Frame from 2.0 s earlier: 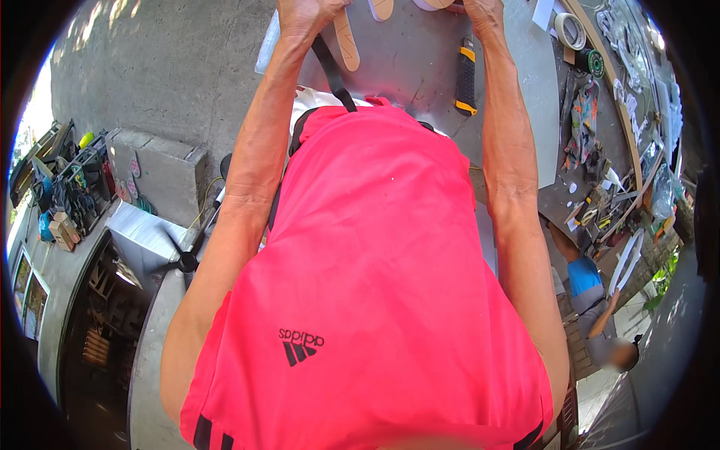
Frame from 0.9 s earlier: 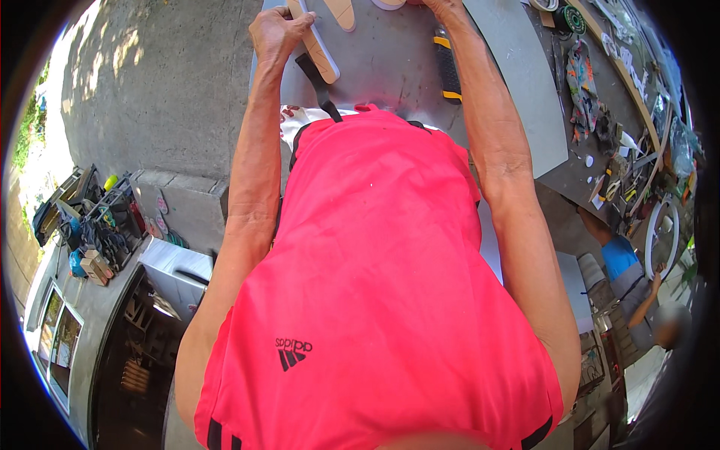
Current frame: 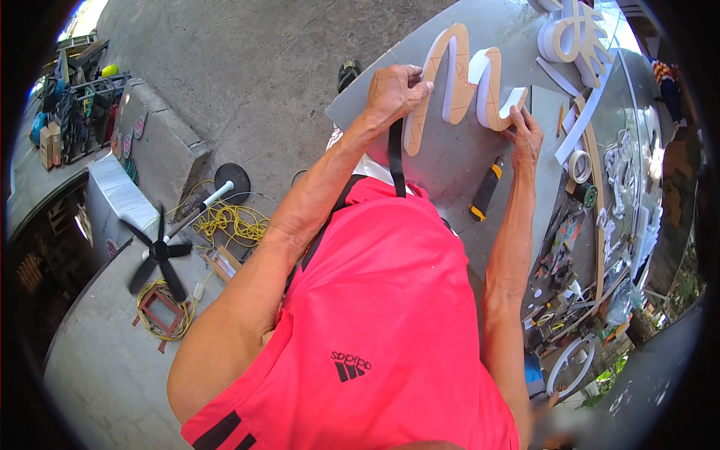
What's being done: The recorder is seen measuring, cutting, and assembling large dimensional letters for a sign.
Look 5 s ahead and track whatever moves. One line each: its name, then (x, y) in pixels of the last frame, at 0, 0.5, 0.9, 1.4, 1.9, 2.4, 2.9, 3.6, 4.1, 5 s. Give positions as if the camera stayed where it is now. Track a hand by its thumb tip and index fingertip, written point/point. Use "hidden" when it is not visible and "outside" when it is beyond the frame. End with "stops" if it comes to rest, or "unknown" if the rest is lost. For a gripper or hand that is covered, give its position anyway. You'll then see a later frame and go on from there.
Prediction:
cursive M sign letter, brown face and white sides: (462, 85) (466, 93) (462, 97) (454, 99) (452, 97) (451, 97) (454, 95) (446, 86) (446, 89) (453, 90)
left hand: (432, 84)/(421, 72) (452, 75)/(433, 50) (445, 71)/(434, 47) (433, 80)/(428, 53) (430, 77)/(426, 52) (427, 79)/(422, 53) (428, 79)/(424, 53) (414, 64)/(406, 48) (411, 65)/(406, 47) (415, 74)/(408, 52)
right hand: (515, 106)/(516, 101) (518, 115)/(519, 110) (515, 124)/(516, 118) (510, 129)/(513, 123) (506, 128)/(513, 120) (505, 125)/(512, 119) (513, 121)/(517, 116) (495, 108)/(510, 110) (497, 101)/(510, 105) (515, 107)/(518, 112)

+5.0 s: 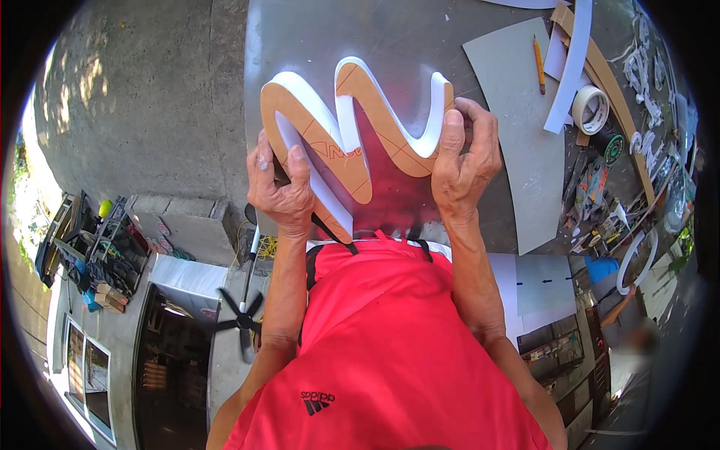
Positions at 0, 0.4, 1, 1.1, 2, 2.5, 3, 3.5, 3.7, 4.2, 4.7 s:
cursive M sign letter, brown face and white sides: (341, 153) (336, 153) (320, 152) (323, 151) (342, 155) (339, 154) stops
left hand: (295, 148)/(268, 131) (279, 150)/(258, 128) (274, 146)/(255, 124) (276, 143)/(257, 123) (287, 144)/(267, 126) (299, 153)/(273, 135) (307, 150)/(277, 128) (295, 140)/(273, 124) (294, 139)/(272, 123) (306, 138)/(277, 121) (304, 134)/(275, 117)
right hand: (444, 110)/(456, 102) (431, 125)/(442, 118) (472, 129)/(464, 120) (469, 130)/(463, 121) (448, 131)/(446, 122) (452, 142)/(452, 129) (461, 143)/(458, 130) (452, 134)/(450, 123) (449, 132)/(448, 123) (460, 131)/(458, 120) (460, 123)/(459, 113)

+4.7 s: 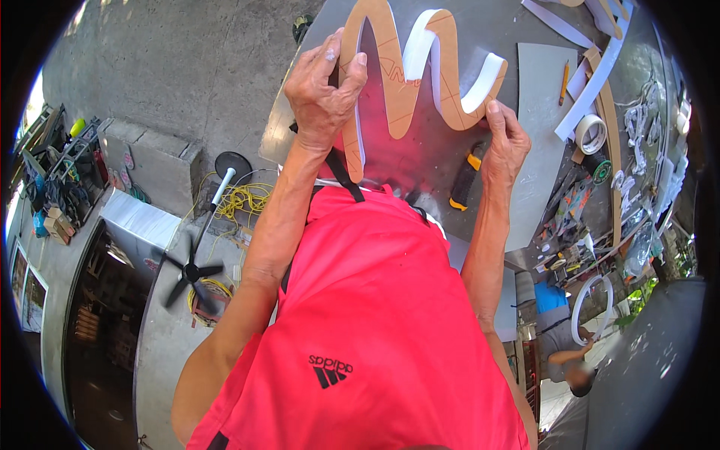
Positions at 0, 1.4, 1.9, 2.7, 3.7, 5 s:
cursive M sign letter, brown face and white sides: (398, 79) (407, 97) (407, 97) (407, 97) (400, 87) (391, 96)
left hand: (360, 59)/(340, 32) (339, 54)/(348, 43) (335, 87)/(335, 67) (339, 131)/(335, 116) (375, 62)/(354, 31) (358, 177)/(368, 113)
right hand: (491, 105)/(489, 99) (427, 159)/(431, 144) (409, 154)/(413, 140) (497, 111)/(489, 94) (382, 161)/(388, 144) (438, 187)/(449, 177)

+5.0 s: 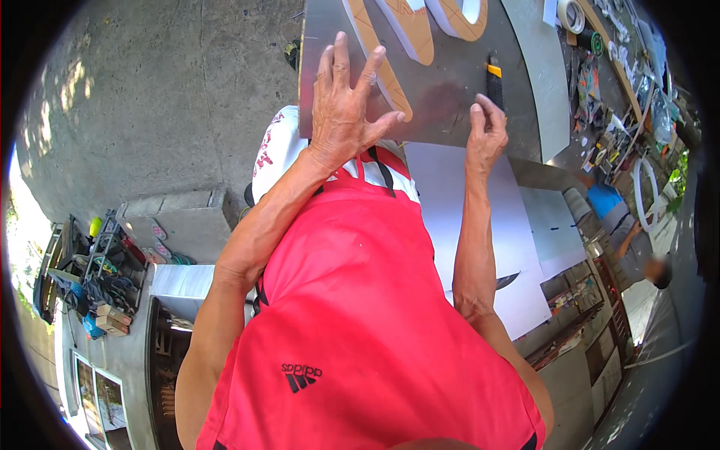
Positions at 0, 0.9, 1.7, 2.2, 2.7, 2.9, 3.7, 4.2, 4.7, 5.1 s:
cursive M sign letter, brown face and white sides: (409, 18) (397, 87) (397, 84) (398, 111) (401, 109) (402, 109) (388, 74) stops
black and yellow utility knife: (495, 89) (436, 118) (408, 124) (424, 123) (418, 122) (415, 119) (403, 125) (404, 122) (399, 122) (396, 123)
left hand: (401, 120)/(389, 53) (379, 97)/(351, 29) (388, 97)/(357, 23) (379, 84)/(360, 15) (387, 85)/(365, 15) (395, 83)/(373, 11) (375, 81)/(360, 19) stops
right hand: (472, 108)/(477, 96) (430, 136)/(430, 121) (401, 145)/(415, 116) (416, 134)/(419, 115) (406, 118)/(410, 102) (409, 127)/(408, 119) (396, 138)/(404, 124) (399, 137)/(405, 123) (392, 138)/(402, 125) (387, 140)/(399, 130)

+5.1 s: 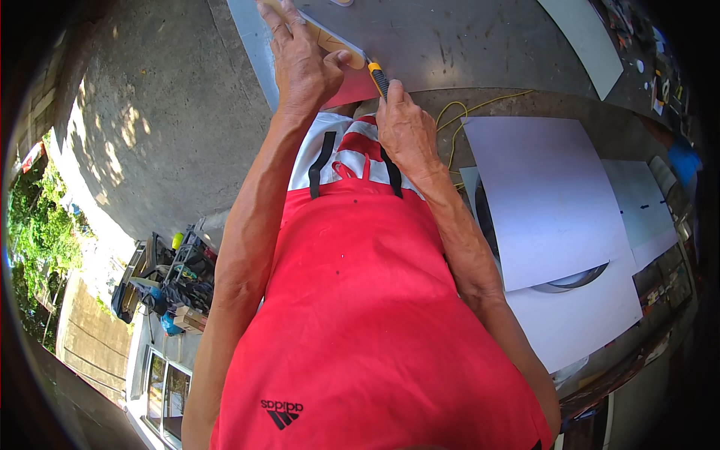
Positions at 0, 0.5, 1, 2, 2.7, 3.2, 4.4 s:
cursive M sign letter, brown face and white sides: (319, 30) (305, 17) outside outside (327, 31) (353, 39) (348, 37)
black and yellow utility knife: (380, 81) (376, 87) (368, 93) (377, 100) (408, 96) (405, 52) (395, 46)
left hand: (343, 52)/(287, 2) (341, 52)/(287, 2) (344, 55)/(286, 3) (347, 53)/(287, 1) (347, 46)/outside (350, 37)/outside (346, 53)/outside
right hand: (381, 103)/(393, 90) (369, 108)/(382, 102) (357, 111)/(371, 111) (359, 119)/(373, 119) (415, 110)/(421, 93) (422, 57)/(417, 44) (418, 44)/(413, 39)

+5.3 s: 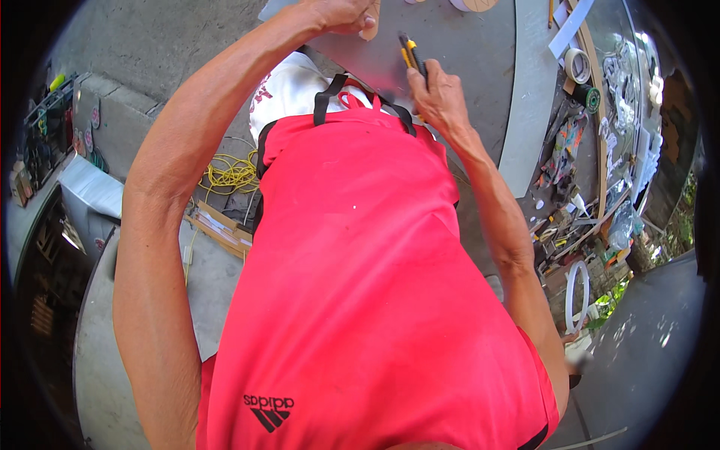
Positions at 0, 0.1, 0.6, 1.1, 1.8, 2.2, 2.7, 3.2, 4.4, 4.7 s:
cursive M sign letter, brown face and white sides: (371, 16) (368, 14) (364, 14) (369, 8) (369, 4) (372, 3) (371, 1) (371, 4) (372, 8) (374, 26)
black and yellow utility knife: (415, 62) (400, 56) (378, 47) (368, 64) (369, 55) (365, 60) (370, 67) (367, 59) (377, 72) (376, 62)
right hand: (409, 72)/(421, 78) (394, 67)/(406, 75) (371, 63)/(381, 69) (358, 79)/(368, 86) (357, 66)/(366, 75) (354, 73)/(362, 81) (356, 76)/(363, 86) (355, 69)/(362, 78) (380, 84)/(387, 83) (377, 76)/(388, 78)

